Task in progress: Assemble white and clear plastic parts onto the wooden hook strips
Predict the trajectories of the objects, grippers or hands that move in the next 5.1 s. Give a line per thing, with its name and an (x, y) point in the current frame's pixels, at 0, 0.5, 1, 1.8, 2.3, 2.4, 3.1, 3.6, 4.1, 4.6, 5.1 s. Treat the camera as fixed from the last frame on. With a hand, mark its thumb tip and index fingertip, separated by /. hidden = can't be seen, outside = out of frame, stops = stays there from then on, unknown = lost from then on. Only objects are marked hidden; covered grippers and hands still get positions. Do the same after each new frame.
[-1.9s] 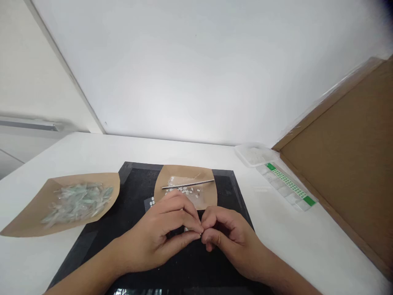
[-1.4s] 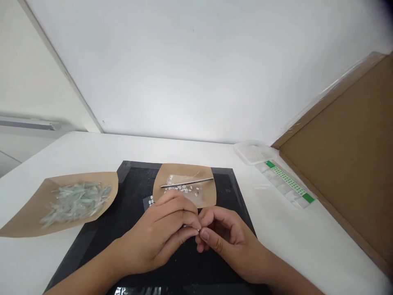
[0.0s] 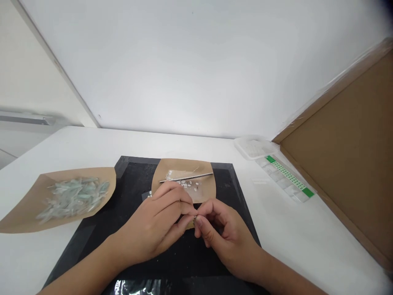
small metal hook piece with white plastic part: (195, 218) (194, 217) (195, 221) (195, 222) (195, 227) (194, 225) (197, 216) (197, 218) (197, 214) (199, 224) (197, 220)
left hand: (188, 215)/(197, 217) (188, 215)/(196, 217) (190, 219)/(197, 218) (190, 221)/(195, 222) (190, 228)/(197, 225) (189, 226)/(198, 223) (194, 221)/(197, 215) (194, 223)/(198, 218) (195, 221)/(199, 218) (191, 226)/(195, 224) (191, 221)/(197, 222)
right hand: (195, 218)/(196, 225) (193, 217)/(195, 225) (196, 219)/(198, 228) (197, 221)/(199, 231) (196, 226)/(197, 231) (198, 226)/(197, 231) (204, 221)/(201, 221) (204, 221)/(202, 224) (204, 216)/(203, 225) (201, 229)/(198, 218) (198, 221)/(198, 222)

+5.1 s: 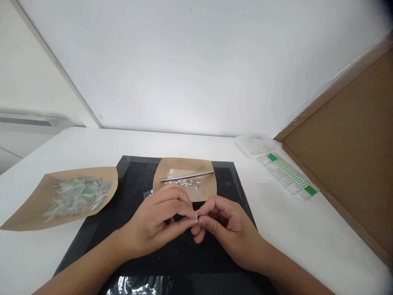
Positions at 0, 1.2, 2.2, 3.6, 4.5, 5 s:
left hand: (192, 219)/(197, 220) (195, 221)/(204, 215) (195, 216)/(202, 215) (191, 226)/(189, 219) (194, 223)/(191, 222) (195, 223)/(194, 221)
right hand: (199, 219)/(199, 220) (210, 214)/(205, 223) (208, 212)/(205, 223) (202, 218)/(198, 223) (204, 221)/(199, 225) (205, 221)/(201, 225)

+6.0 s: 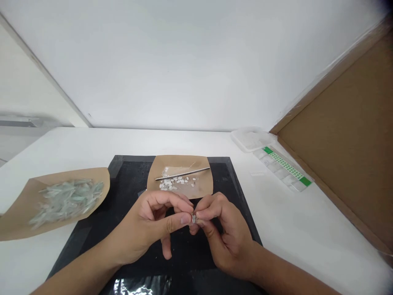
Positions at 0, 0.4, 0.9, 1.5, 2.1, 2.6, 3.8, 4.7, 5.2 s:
small metal hook piece with white plastic part: (194, 219) (194, 221) (194, 222) (193, 213) (194, 217) (195, 218) (194, 221) (194, 216) (207, 199)
tiny white plastic piece: hidden hidden hidden hidden hidden hidden hidden (185, 213) (172, 181)
left hand: (189, 218)/(194, 215) (189, 222)/(193, 212) (188, 221)/(193, 214) (188, 214)/(191, 208) (188, 219)/(197, 219) (187, 220)/(201, 218) (171, 232)/(194, 221) (183, 209)/(186, 218) (168, 182)/(173, 185)
right hand: (203, 220)/(201, 223) (204, 221)/(201, 224) (203, 221)/(200, 226) (199, 214)/(199, 213) (198, 215)/(198, 217) (198, 219)/(201, 220) (198, 217)/(202, 221) (200, 213)/(202, 219) (206, 198)/(202, 194)

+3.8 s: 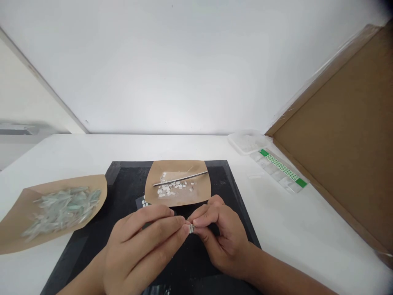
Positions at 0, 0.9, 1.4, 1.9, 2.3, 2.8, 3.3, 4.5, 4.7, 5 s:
small metal hook piece with white plastic part: (191, 228) (191, 224) (203, 206) (200, 197) (200, 197) (203, 217) (197, 220) (201, 218) stops
tiny white plastic piece: hidden (182, 220) (169, 187) hidden hidden hidden hidden hidden hidden hidden
left hand: (168, 241)/(190, 228) (180, 216)/(183, 225) (165, 189)/(170, 192) (168, 187)/(175, 183) (167, 188)/(175, 183) (194, 239)/(191, 212) (191, 224)/(194, 213) (188, 223)/(192, 216) stops
right hand: (195, 224)/(199, 228) (197, 219)/(199, 226) (203, 204)/(199, 200) (202, 197)/(200, 196) (202, 197)/(201, 197) (204, 215)/(202, 214) (199, 218)/(201, 217) (201, 221)/(203, 216) (203, 224)/(206, 212) (206, 220)/(209, 214)

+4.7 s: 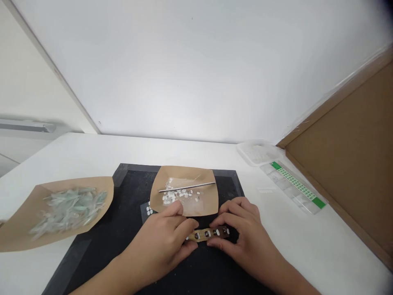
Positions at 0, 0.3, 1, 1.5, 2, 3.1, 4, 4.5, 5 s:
small metal hook piece with white plastic part: (217, 232) (217, 232) (229, 236) (210, 259) (211, 260) (208, 249) (200, 231) stops
left hand: (195, 237)/(198, 229) (193, 238)/(196, 230) (191, 236)/(195, 228) (204, 263)/(218, 259) (208, 259)/(212, 265) (204, 253)/(205, 254) (191, 233)/(199, 231) (192, 233)/(201, 229) (191, 230)/(198, 232)
right hand: (209, 241)/(213, 227) (213, 236)/(217, 229) (223, 235)/(224, 234) (202, 284)/(218, 249) (200, 279)/(228, 258) (216, 254)/(210, 264) (205, 228)/(202, 236) (206, 234)/(203, 246) (205, 233)/(203, 244)

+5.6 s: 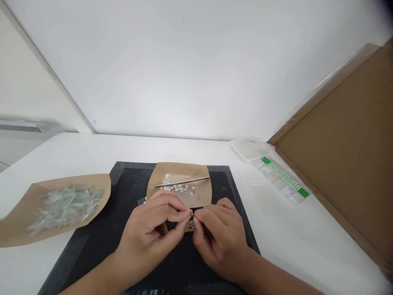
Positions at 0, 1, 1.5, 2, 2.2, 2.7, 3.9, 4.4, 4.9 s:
left hand: (187, 216)/(191, 223) (186, 219)/(184, 230) (187, 219)/(187, 221) (186, 220)/(185, 229) (186, 220)/(191, 226) (188, 226)/(196, 224) (186, 219)/(197, 216) (187, 220)/(196, 219) (185, 218)/(191, 217)
right hand: (197, 219)/(202, 234) (195, 222)/(195, 235) (195, 221)/(194, 235) (196, 223)/(195, 226) (196, 222)/(197, 225) (202, 218)/(199, 224) (200, 217)/(197, 222) (198, 218)/(197, 223) (196, 217)/(194, 217)

